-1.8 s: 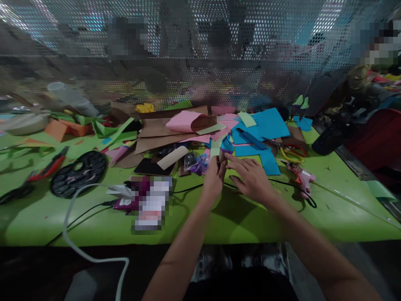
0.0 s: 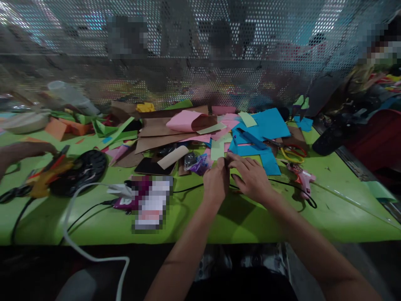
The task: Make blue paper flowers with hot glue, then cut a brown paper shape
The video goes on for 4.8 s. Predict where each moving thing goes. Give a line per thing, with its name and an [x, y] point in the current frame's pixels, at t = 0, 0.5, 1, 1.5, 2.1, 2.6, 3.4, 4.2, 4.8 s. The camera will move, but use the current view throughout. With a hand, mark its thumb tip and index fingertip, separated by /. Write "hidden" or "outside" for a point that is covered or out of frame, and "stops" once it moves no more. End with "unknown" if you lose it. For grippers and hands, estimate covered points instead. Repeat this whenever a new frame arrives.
blue paper flower in a brown cone: [226, 161] [227, 162] [229, 163] [230, 162] [230, 163] [229, 163] [227, 161] [224, 154] [224, 153]
left hand: [224, 166]/[224, 166] [225, 165]/[225, 166] [228, 164]/[226, 166] [228, 166]/[227, 166] [230, 165]/[228, 165] [228, 166]/[226, 166] [226, 165]/[225, 166] [228, 163]/[222, 166] [229, 156]/[226, 160]
right hand: [235, 175]/[228, 169] [235, 173]/[229, 168] [237, 170]/[232, 165] [241, 166]/[238, 161] [241, 167]/[235, 163] [237, 170]/[230, 166] [234, 173]/[229, 169] [232, 176]/[225, 170] [233, 175]/[223, 165]

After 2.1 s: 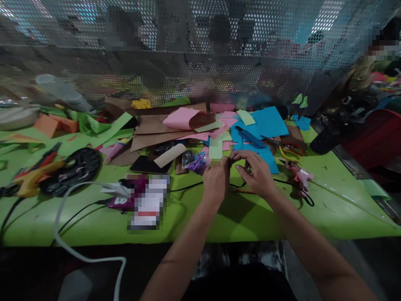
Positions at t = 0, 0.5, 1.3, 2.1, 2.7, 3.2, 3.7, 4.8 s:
blue paper flower in a brown cone: [229, 161] [227, 161] [225, 160] [222, 152] stops
left hand: [229, 163]/[226, 164] [226, 164]/[225, 164] [224, 164]/[223, 164] [226, 161]/[221, 164] [227, 154]/[225, 159] [225, 154]/[224, 161] [224, 153]/[223, 165] [216, 156]/[223, 166]
right hand: [239, 166]/[234, 161] [236, 169]/[229, 165] [232, 172]/[227, 167] [231, 174]/[223, 169] [231, 174]/[221, 163] stops

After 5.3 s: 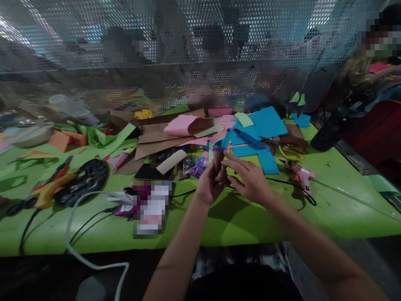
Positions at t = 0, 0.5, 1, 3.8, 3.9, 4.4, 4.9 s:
blue paper flower in a brown cone: [218, 156] [217, 154] [233, 153] [296, 104] stops
left hand: [214, 160]/[220, 169] [215, 156]/[222, 167] [236, 167]/[233, 165] [236, 183]/[235, 177] [237, 181]/[236, 176] [233, 191]/[234, 183] [225, 178]/[227, 178]
right hand: [230, 176]/[220, 165] [231, 174]/[223, 165] [229, 168]/[231, 160] [284, 115]/[288, 115] [280, 119]/[283, 122] [284, 175]/[285, 180] [281, 170]/[277, 169]

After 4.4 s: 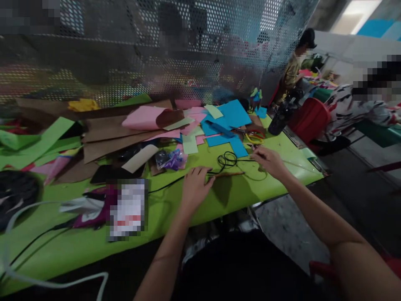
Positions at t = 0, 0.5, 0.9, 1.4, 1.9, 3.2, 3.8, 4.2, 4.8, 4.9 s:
wooden pencil: [229, 174] [229, 174] [229, 174] [234, 174] [252, 176] [274, 163] stops
left hand: [212, 176]/[211, 169] [203, 166]/[204, 167] [204, 163]/[206, 159] [223, 177]/[222, 176] [244, 179]/[242, 178] [185, 210]/[190, 202] [169, 228]/[175, 220] unknown
right hand: [250, 154]/[252, 159] [248, 153]/[245, 153] [253, 165]/[249, 153] [264, 155]/[260, 147] [258, 176]/[255, 175] [214, 217]/[198, 196] [189, 211]/[183, 185] [191, 236]/[180, 211] [231, 232]/[221, 202] [233, 241]/[218, 216]

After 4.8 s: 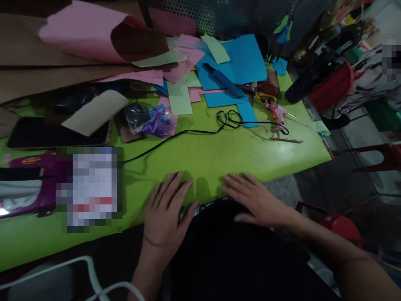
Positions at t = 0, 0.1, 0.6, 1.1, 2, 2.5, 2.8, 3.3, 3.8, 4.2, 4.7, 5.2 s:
left hand: [193, 201]/[194, 180] [200, 203]/[203, 185] [192, 198]/[200, 187] stops
right hand: [233, 215]/[222, 183] [237, 228]/[219, 201] [240, 170]/[231, 161] [239, 161]/[235, 162] [234, 155]/[237, 154] [234, 151]/[237, 151] [229, 149]/[234, 149] [238, 149]/[239, 149] [236, 150]/[240, 148] [237, 142]/[240, 141] [236, 142]/[240, 142] [235, 145]/[240, 142]

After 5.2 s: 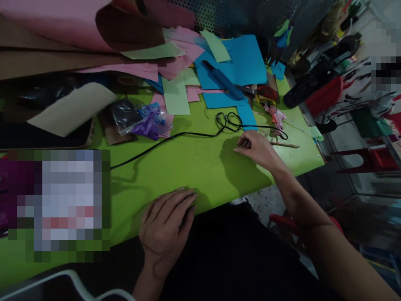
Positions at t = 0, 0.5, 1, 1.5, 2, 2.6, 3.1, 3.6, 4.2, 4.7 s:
right hand: [234, 148]/[240, 146] [238, 146]/[242, 146] [235, 149]/[241, 146] [234, 143]/[240, 145] [235, 140]/[239, 142] [234, 143]/[239, 143] [233, 143]/[237, 143] [224, 144]/[231, 143] [224, 144]/[231, 143] [231, 139]/[229, 138]

